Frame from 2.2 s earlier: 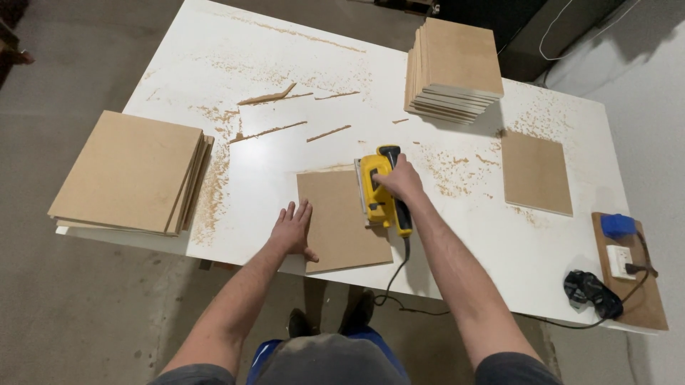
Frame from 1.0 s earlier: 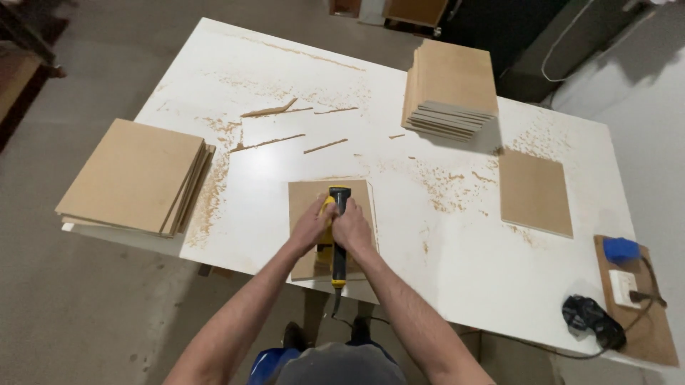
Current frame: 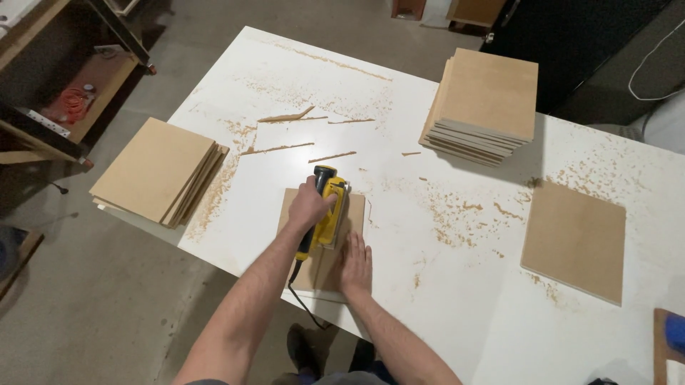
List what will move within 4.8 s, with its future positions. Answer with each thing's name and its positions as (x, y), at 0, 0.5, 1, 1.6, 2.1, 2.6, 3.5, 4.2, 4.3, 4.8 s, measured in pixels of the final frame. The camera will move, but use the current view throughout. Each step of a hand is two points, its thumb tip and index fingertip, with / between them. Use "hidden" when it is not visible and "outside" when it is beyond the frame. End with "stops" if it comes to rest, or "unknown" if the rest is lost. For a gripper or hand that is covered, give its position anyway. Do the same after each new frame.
yellow and black electric sander: (324, 210) (290, 207) (307, 208) (309, 207) (280, 205) (316, 210) (269, 225) (282, 259) (274, 261) (260, 236)
left hand: (334, 197)/(317, 182) (296, 192)/(278, 181) (315, 193)/(297, 180) (317, 191)/(300, 178) (288, 188)/(270, 178) (325, 196)/(311, 181) (277, 211)/(261, 197) (289, 250)/(270, 234) (282, 251)/(263, 235) (263, 223)/(243, 210)
right hand: (350, 259)/(349, 237) (339, 254)/(345, 237) (338, 255)/(344, 239) (338, 258)/(344, 239) (330, 255)/(341, 240) (340, 261)/(344, 239) (320, 254)/(335, 239) stops

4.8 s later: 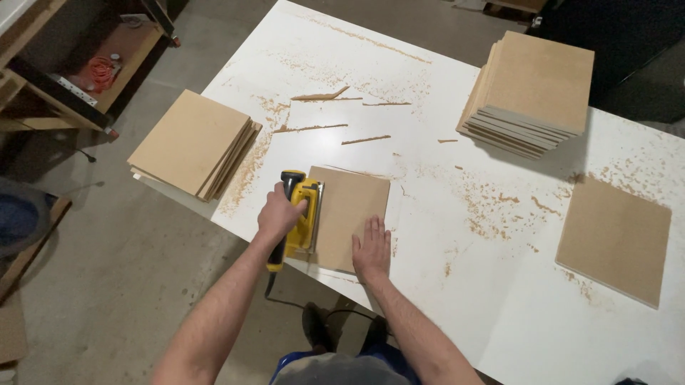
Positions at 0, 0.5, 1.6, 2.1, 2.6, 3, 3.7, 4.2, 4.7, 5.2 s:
yellow and black electric sander: (299, 214) (310, 181) (321, 231) (301, 214) (321, 178) (349, 181) (302, 187) (319, 227) (302, 230) (310, 184)
left hand: (304, 201)/(283, 187) (315, 167)/(297, 155) (329, 222)/(309, 206) (306, 202)/(285, 187) (329, 168)/(312, 154) (361, 175)/(349, 155) (308, 172)/(289, 161) (328, 216)/(307, 202) (309, 221)/(288, 206) (314, 169)/(296, 157)
right hand: (353, 235)/(367, 221) (347, 234)/(365, 220) (346, 230)/(358, 217) (347, 231)/(358, 218) (347, 231)/(358, 219) (354, 240)/(361, 228) (346, 230)/(357, 218) stops

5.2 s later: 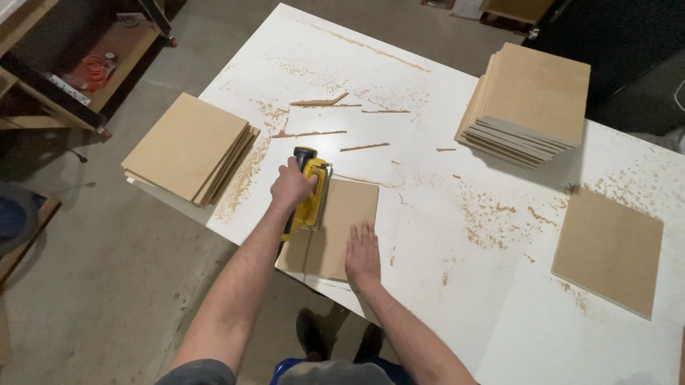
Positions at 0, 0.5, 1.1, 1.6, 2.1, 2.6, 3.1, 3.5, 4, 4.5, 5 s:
yellow and black electric sander: (308, 191) (343, 209) (344, 227) (361, 245) (365, 209) (359, 242) (473, 303) stops
square MDF board: (331, 228) (337, 224) (332, 227) (332, 225) (333, 225) (336, 224) (339, 224) (339, 225) (342, 222) (333, 183) (204, 139)
left hand: (313, 176)/(294, 163) (357, 187)/(337, 176) (302, 227)/(305, 220) (303, 266)/(302, 223) (303, 266)/(302, 223) (303, 265)/(303, 222) (306, 265)/(305, 223) (309, 255)/(295, 233) (305, 230)/(296, 233) (279, 202)/(300, 193) (187, 168)/(182, 169)
right hand: (349, 241)/(354, 227) (360, 237)/(365, 221) (326, 222)/(367, 187) (339, 238)/(371, 217) (343, 199)/(376, 183) (331, 238)/(365, 221) (450, 293)/(493, 289) (417, 280)/(448, 270) (376, 252)/(376, 261) (367, 231)/(359, 225) (298, 218)/(297, 218)

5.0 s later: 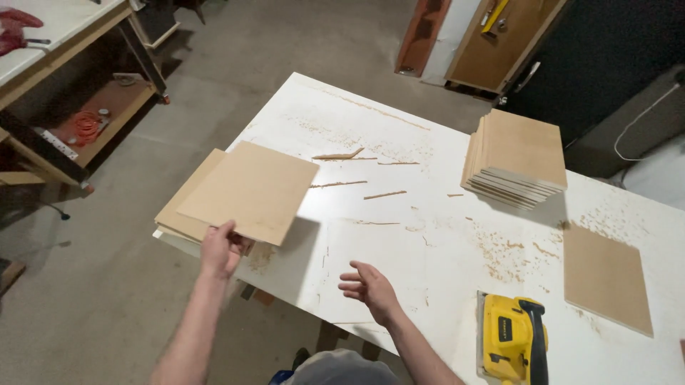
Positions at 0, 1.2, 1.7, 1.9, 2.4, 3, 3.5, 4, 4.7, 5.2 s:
yellow and black electric sander: (513, 338) (513, 338) (513, 338) (513, 338) (513, 338) (513, 338) (513, 338) (512, 333) (430, 288) (390, 275)
square MDF board: (249, 191) (219, 190) stops
square MDF board: (524, 147) (524, 147) (528, 145) (525, 148) (445, 203) (381, 297) (382, 267) (383, 269) (377, 263) (373, 261)
right hand: (360, 262)/(350, 263) (534, 199)/(542, 208) (554, 181)/(566, 188) (546, 179)/(550, 194) (472, 253)/(475, 248) (423, 334)/(420, 333) (409, 311)/(416, 304) (519, 342)/(551, 341) (436, 313)/(446, 315) (382, 287)/(424, 271)

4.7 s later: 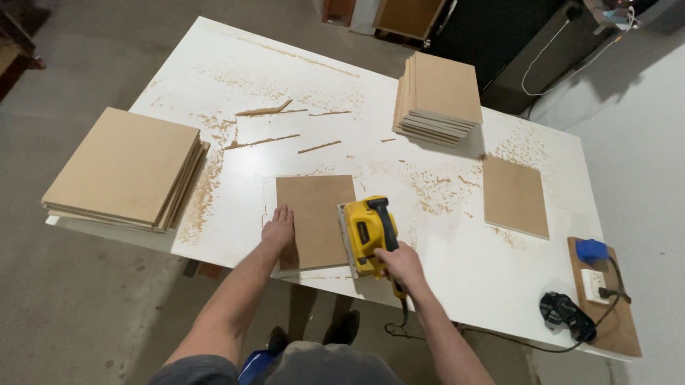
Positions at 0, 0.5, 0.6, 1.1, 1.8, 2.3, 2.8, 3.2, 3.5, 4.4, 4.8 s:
yellow and black electric sander: (369, 235) (329, 229) (327, 226) (313, 197) (323, 186) (352, 186) (325, 187) (307, 188) (328, 187) (317, 190) (317, 188)
left hand: (290, 233)/(293, 212) (284, 229)/(289, 211) (283, 228)/(288, 211) (282, 229)/(285, 209) (278, 228)/(284, 205) (284, 237)/(286, 208) (287, 239)/(285, 207) (278, 229)/(285, 205) (291, 258)/(286, 210) (292, 254)/(286, 210) (285, 237)/(286, 207)
right hand: (372, 255)/(383, 256) (318, 239)/(358, 219) (311, 227)/(341, 205) (296, 184)/(318, 169) (307, 170)/(329, 158) (341, 169)/(363, 160) (310, 171)/(331, 158) (291, 172)/(312, 159) (316, 171)/(336, 159) (303, 175)/(322, 161) (303, 175)/(321, 162)

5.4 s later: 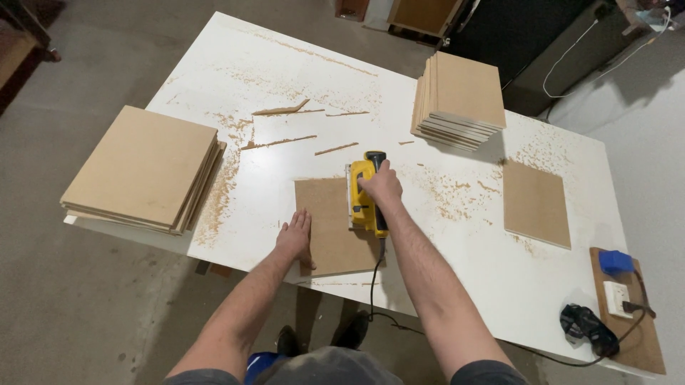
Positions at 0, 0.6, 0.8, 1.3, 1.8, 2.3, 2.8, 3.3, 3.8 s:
yellow and black electric sander: (367, 194) (330, 196) (347, 196) (369, 204) (339, 227) (377, 223) (342, 240) (382, 241) (376, 197)
left hand: (315, 270)/(309, 216) (315, 268)/(307, 215) (317, 268)/(307, 215) (317, 268)/(310, 215) (314, 248)/(311, 214) (321, 268)/(310, 215) (318, 262)/(312, 215) (320, 268)/(312, 215) (320, 269)/(310, 216)
right hand: (359, 182)/(380, 171) (319, 187)/(338, 170) (338, 186)/(357, 171) (362, 191)/(384, 178) (329, 217)/(349, 197) (370, 212)/(393, 198) (330, 233)/(354, 211) (376, 235)/(397, 217) (369, 186)/(389, 172)

